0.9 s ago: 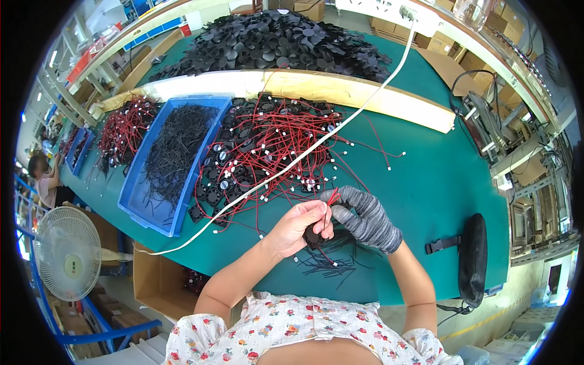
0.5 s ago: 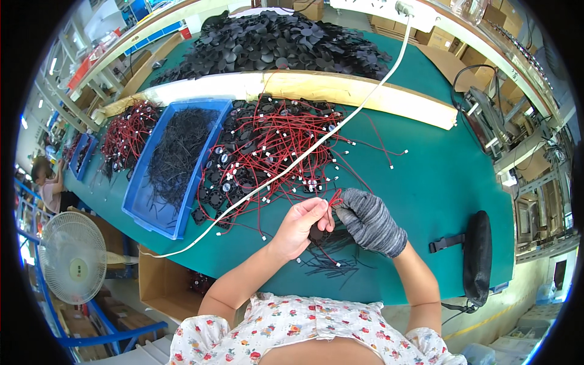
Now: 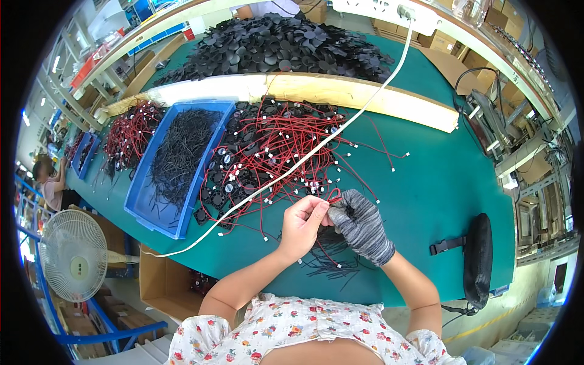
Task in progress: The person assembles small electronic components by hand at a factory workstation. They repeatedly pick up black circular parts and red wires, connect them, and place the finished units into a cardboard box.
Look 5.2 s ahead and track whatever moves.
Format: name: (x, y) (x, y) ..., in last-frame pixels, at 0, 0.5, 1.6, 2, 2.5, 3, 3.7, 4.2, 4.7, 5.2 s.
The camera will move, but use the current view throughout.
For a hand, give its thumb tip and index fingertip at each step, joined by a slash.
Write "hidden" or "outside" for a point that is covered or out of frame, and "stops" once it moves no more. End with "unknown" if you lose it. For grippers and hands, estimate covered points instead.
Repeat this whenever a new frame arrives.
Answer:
black round part with red wire: (325, 232) (325, 231) (324, 228) (319, 239) (324, 232) (318, 244) (325, 263) (266, 277) hidden hidden
black round part with red wire: hidden hidden hidden hidden hidden hidden hidden hidden (313, 185) (331, 201)
left hand: (325, 205)/(329, 210) (326, 206)/(329, 201) (330, 209)/(332, 208) (333, 209)/(333, 215) (326, 203)/(327, 200) (334, 211)/(336, 218) (344, 233)/(348, 239) (277, 267)/(280, 275) (245, 268)/(248, 258) (329, 204)/(332, 199)
right hand: (331, 213)/(334, 212) (332, 214)/(337, 210) (335, 208)/(335, 217) (335, 228)/(335, 221) (341, 201)/(332, 215) (345, 224)/(344, 215) (341, 231)/(352, 231) (311, 247)/(316, 239) (312, 197)/(322, 173) (325, 216)/(339, 192)

